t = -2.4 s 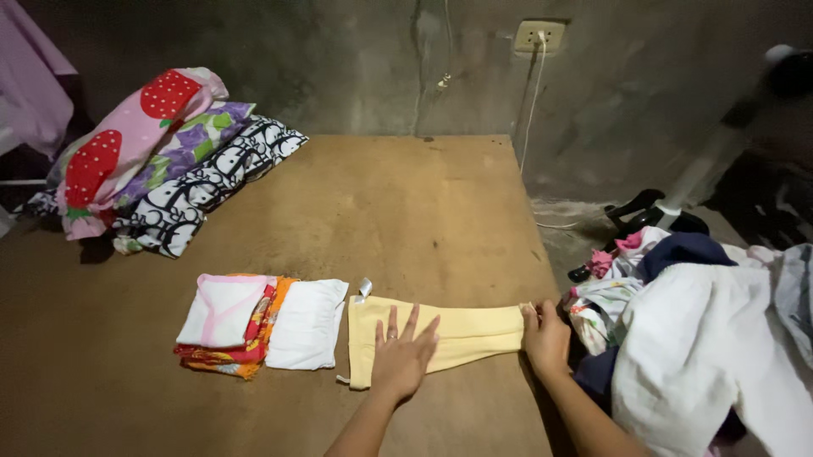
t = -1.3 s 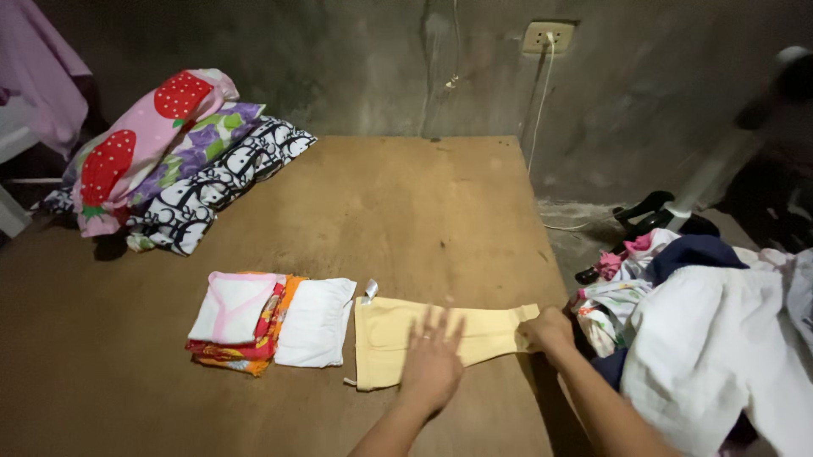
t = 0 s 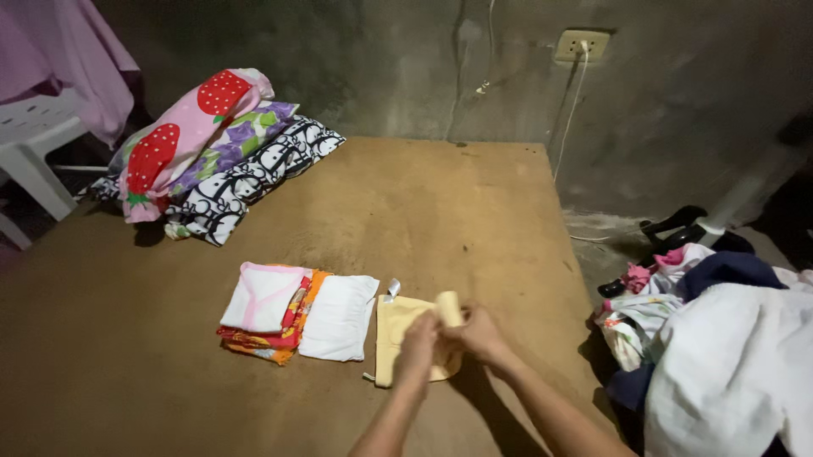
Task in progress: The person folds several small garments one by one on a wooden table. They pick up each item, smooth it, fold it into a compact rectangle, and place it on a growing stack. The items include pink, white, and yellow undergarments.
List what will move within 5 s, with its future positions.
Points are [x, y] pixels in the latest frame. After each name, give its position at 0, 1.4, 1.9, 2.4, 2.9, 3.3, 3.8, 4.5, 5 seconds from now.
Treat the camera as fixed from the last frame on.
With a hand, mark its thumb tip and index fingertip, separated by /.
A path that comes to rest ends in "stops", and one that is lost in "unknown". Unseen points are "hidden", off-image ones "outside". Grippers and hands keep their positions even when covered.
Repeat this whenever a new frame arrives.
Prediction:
yellow baby pants: [419, 333] [403, 295] [362, 295] [354, 313] [352, 307] [340, 312] stops
left hand: [434, 321]/[447, 323] [423, 330]/[416, 315] [330, 304]/[335, 272] [324, 318]/[318, 293] [353, 333]/[350, 295] [428, 281]/[424, 233] outside outside outside
right hand: [440, 334]/[450, 313] [414, 286]/[400, 294] [361, 297]/[371, 276] [359, 340]/[355, 297] [355, 346]/[362, 295] [424, 286]/[412, 273] outside outside outside

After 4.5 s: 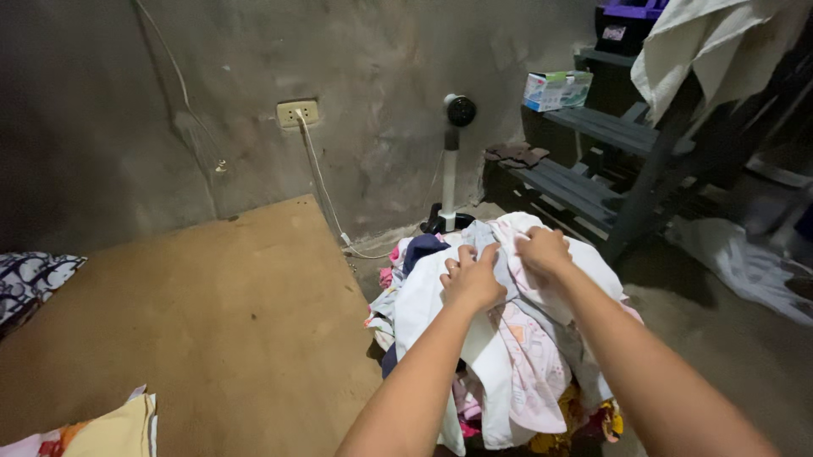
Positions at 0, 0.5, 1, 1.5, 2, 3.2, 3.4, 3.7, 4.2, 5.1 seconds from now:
white baby pants with frilled cuffs: [578, 264] [565, 266] [382, 246] [151, 327] [149, 398] [173, 404] [156, 411] [174, 402] [180, 403] [167, 396]
left hand: [499, 294]/[494, 246] [509, 277]/[500, 247] [377, 201]/[395, 204] [196, 266]/[205, 258] [173, 348]/[183, 347] [190, 369]/[197, 363] [161, 359]/[183, 347] [200, 366]/[208, 353] [195, 357]/[198, 349] [190, 359]/[203, 346]
right hand: [517, 240]/[529, 238] [532, 212]/[527, 213] [366, 241]/[354, 230] [217, 266]/[220, 271] [210, 330]/[200, 325] [221, 333]/[210, 331] [201, 368]/[202, 347] [222, 339]/[212, 333] [238, 342]/[236, 337] [223, 328]/[211, 326]

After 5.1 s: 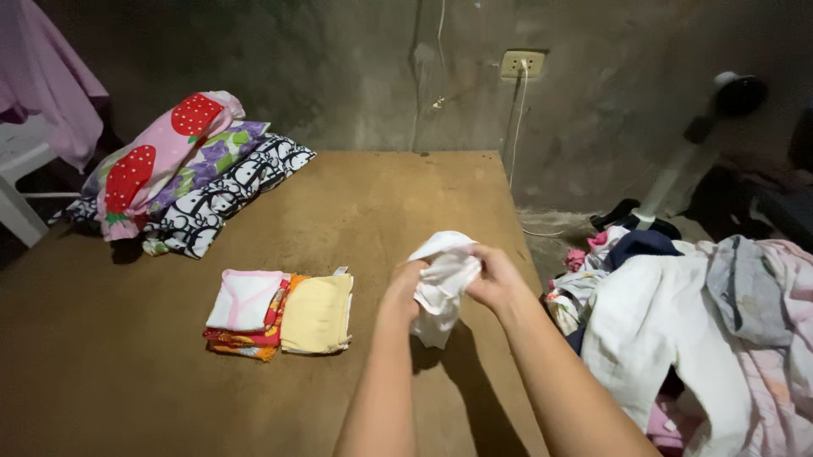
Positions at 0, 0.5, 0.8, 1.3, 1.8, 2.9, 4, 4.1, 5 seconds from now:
white baby pants with frilled cuffs: [442, 284] [433, 288] [427, 284] [446, 305] [444, 291] [445, 298] [447, 289] [449, 291] [430, 277]
left hand: [432, 263]/[439, 256] [440, 258]/[438, 229] [421, 271]/[410, 250] [423, 258]/[423, 257] [431, 265]/[426, 280] [435, 280]/[428, 256] [426, 267]/[438, 257] [430, 268]/[452, 257] [418, 253]/[426, 240]
right hand: [464, 248]/[452, 242] [457, 237]/[449, 248] [502, 239]/[500, 237] [464, 270]/[462, 261] [458, 258]/[447, 248] [456, 266]/[454, 259] [460, 251]/[448, 250] [461, 248]/[449, 248] [482, 229]/[475, 244]

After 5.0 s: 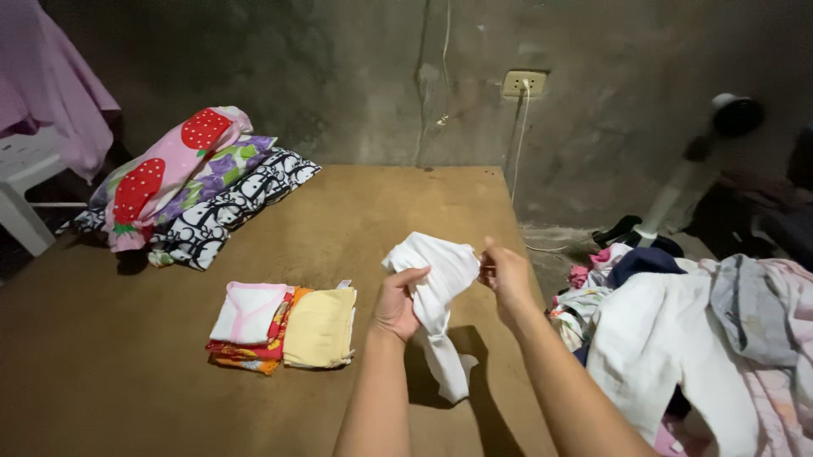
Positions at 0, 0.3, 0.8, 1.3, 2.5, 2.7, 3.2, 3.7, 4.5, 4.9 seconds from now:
white baby pants with frilled cuffs: [434, 292] [434, 294] [425, 307] [448, 303] [472, 261] [473, 276] [480, 294] [446, 263] [484, 271] [495, 290]
left hand: [423, 268]/[431, 255] [435, 276]/[429, 272] [388, 263]/[386, 255] [460, 243]/[455, 232] [432, 182]/[437, 176] [435, 188]/[444, 176] [464, 190]/[444, 202] [445, 194]/[457, 171] [479, 219]/[473, 203] [447, 241]/[446, 227]
right hand: [486, 244]/[479, 259] [484, 245]/[478, 243] [532, 266]/[542, 260] [467, 256]/[462, 249] [529, 186]/[543, 190] [534, 208]/[516, 196] [507, 254]/[454, 219] [488, 203]/[465, 176] [491, 203]/[485, 199] [528, 210]/[529, 209]

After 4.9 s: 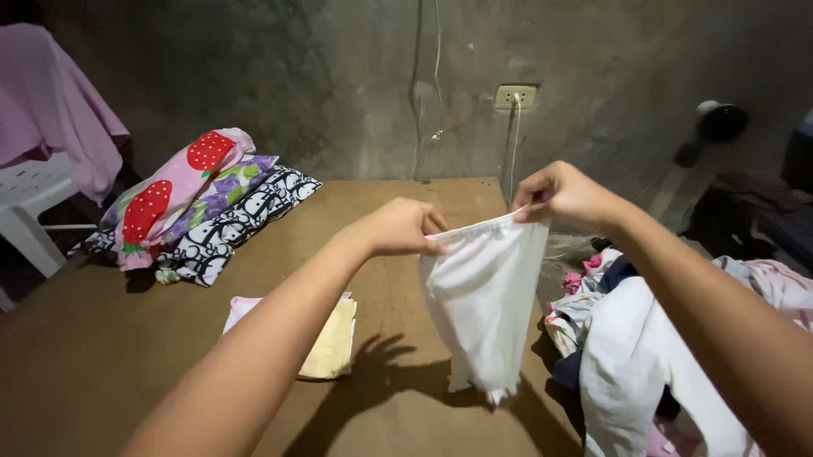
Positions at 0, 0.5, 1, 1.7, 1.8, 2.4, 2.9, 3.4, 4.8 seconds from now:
white baby pants with frilled cuffs: [485, 298] [468, 246] [503, 260] [475, 290] [476, 285] [462, 267] [432, 274] [432, 336] [439, 318]
left hand: [438, 252]/[438, 238] [435, 186]/[447, 182] [467, 182]/[459, 175] [503, 177]/[495, 185] [502, 186]/[491, 189] [462, 226]/[509, 196] [361, 265]/[391, 203] [369, 342]/[365, 297] [445, 314]/[441, 286]
right hand: [515, 220]/[517, 219] [527, 210]/[529, 201] [536, 200]/[518, 170] [485, 254]/[465, 205] [490, 234]/[476, 168] [481, 281]/[481, 250] [507, 322]/[498, 320] [516, 315]/[513, 302] [464, 293]/[448, 298]

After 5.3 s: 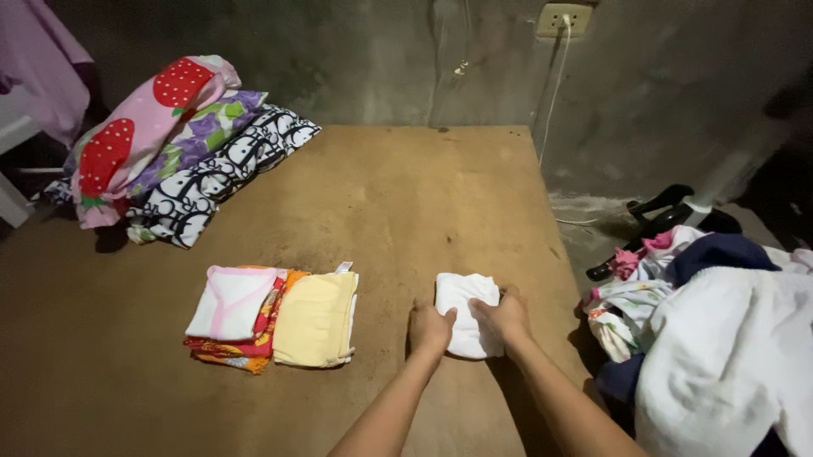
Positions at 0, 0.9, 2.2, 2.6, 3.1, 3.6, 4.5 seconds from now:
white baby pants with frilled cuffs: [467, 314] [336, 295] [319, 305] stops
pale pink baby garment: outside outside outside outside outside outside [543, 247]
left hand: [453, 313]/[422, 305] [295, 293]/[286, 259] [501, 253]/[485, 219] outside outside outside [532, 192]/[535, 199]
right hand: [474, 303]/[498, 292] [336, 317]/[324, 268] [492, 234]/[478, 231] outside outside outside [586, 156]/[579, 160]

